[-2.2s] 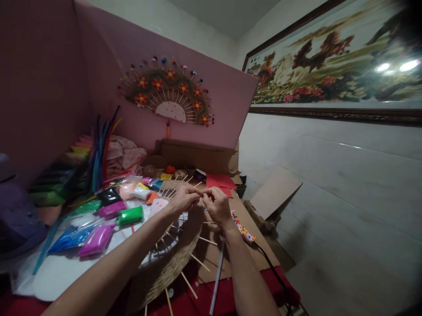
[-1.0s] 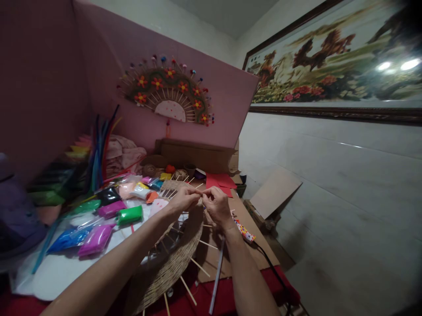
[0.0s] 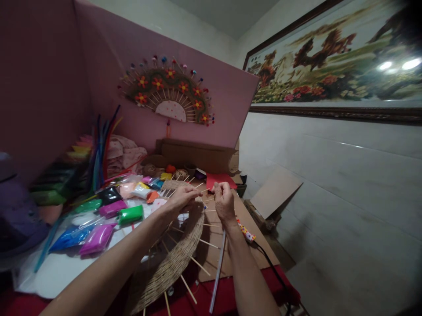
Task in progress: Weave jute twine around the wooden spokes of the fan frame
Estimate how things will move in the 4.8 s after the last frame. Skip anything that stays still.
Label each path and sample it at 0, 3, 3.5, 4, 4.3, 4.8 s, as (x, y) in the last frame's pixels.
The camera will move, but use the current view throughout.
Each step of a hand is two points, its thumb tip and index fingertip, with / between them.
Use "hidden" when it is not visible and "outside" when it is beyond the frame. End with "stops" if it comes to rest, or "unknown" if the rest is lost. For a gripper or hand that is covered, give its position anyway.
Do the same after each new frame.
semicircular woven fan frame with wooden spokes: (174, 237) (173, 219) (161, 211) (159, 209) stops
strand of jute twine: (210, 190) (205, 195) (203, 195) (206, 181) (201, 190) (202, 182)
left hand: (203, 192)/(202, 196) (155, 201)/(158, 200) (143, 195)/(148, 191) (138, 193)/(143, 189) stops
right hand: (216, 184)/(215, 190) (206, 193)/(204, 199) (216, 185)/(212, 190) (216, 187)/(211, 189) (209, 191)/(206, 190) (214, 189)/(210, 187)

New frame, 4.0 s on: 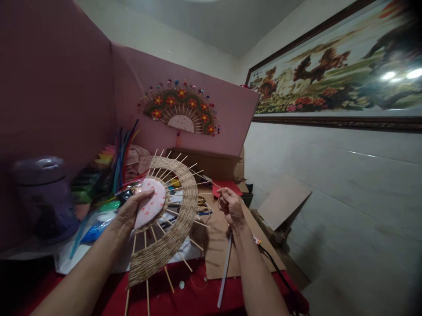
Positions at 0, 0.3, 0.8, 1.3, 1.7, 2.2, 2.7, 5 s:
semicircular woven fan frame with wooden spokes: (171, 209) (171, 209) (170, 210) (172, 208) (174, 211) (171, 205) (171, 204) (163, 186)
strand of jute twine: (214, 184) (209, 193) (210, 185) (206, 199) (202, 201) (205, 190) (202, 197) (199, 202)
left hand: (154, 194)/(158, 191) (154, 194)/(159, 192) (154, 195)/(159, 192) (154, 194)/(158, 190) (156, 195)/(162, 190) (152, 192)/(158, 189) (151, 192)/(156, 186) (147, 190)/(149, 184)
right hand: (223, 190)/(218, 192) (216, 194)/(214, 193) (220, 192)/(217, 190) (210, 200)/(209, 200) (206, 204)/(201, 198) (214, 196)/(211, 197) (206, 202)/(204, 201) (203, 206)/(199, 203)

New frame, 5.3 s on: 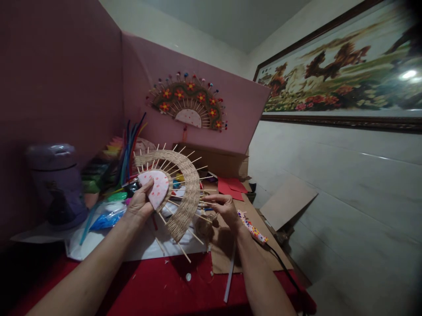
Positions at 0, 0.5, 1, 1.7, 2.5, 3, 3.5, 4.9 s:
semicircular woven fan frame with wooden spokes: (170, 177) (168, 176) (168, 177) (168, 176) (165, 170) (164, 169) hidden (169, 140)
strand of jute twine: (203, 198) (202, 199) (202, 199) (202, 202) (204, 196) (206, 191) stops
left hand: (155, 181)/(158, 175) (152, 180)/(157, 174) (155, 183)/(156, 176) (155, 182)/(158, 175) (154, 180)/(156, 172) (152, 178)/(151, 171) unknown
right hand: (206, 203)/(204, 198) (206, 202)/(204, 198) (205, 203)/(202, 200) (205, 204)/(202, 202) (209, 201)/(206, 199) (211, 199)/(208, 199) stops

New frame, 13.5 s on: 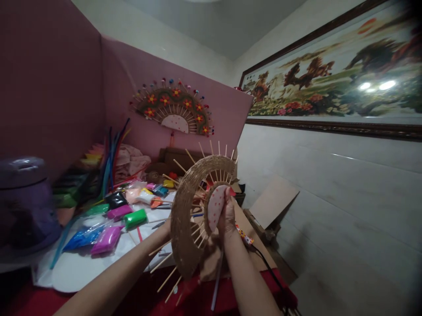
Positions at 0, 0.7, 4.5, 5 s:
semicircular woven fan frame with wooden spokes: (200, 204) (237, 197) (177, 237) (179, 234)
right hand: (228, 190)/(217, 189) (247, 193)/(240, 187) (196, 198)/(186, 205) (200, 199)/(192, 207)

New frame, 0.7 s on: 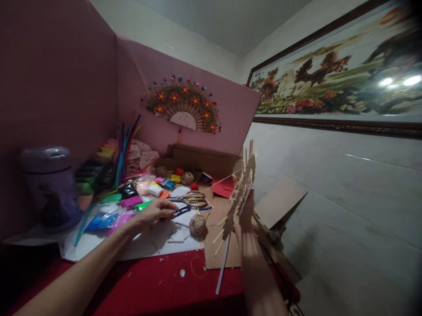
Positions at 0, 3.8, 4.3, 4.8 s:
semicircular woven fan frame with wooden spokes: (243, 191) (184, 225) (187, 223) (190, 221)
right hand: (253, 188)/(246, 182) (203, 191)/(193, 196) (207, 192)/(198, 199) (209, 191)/(205, 198)

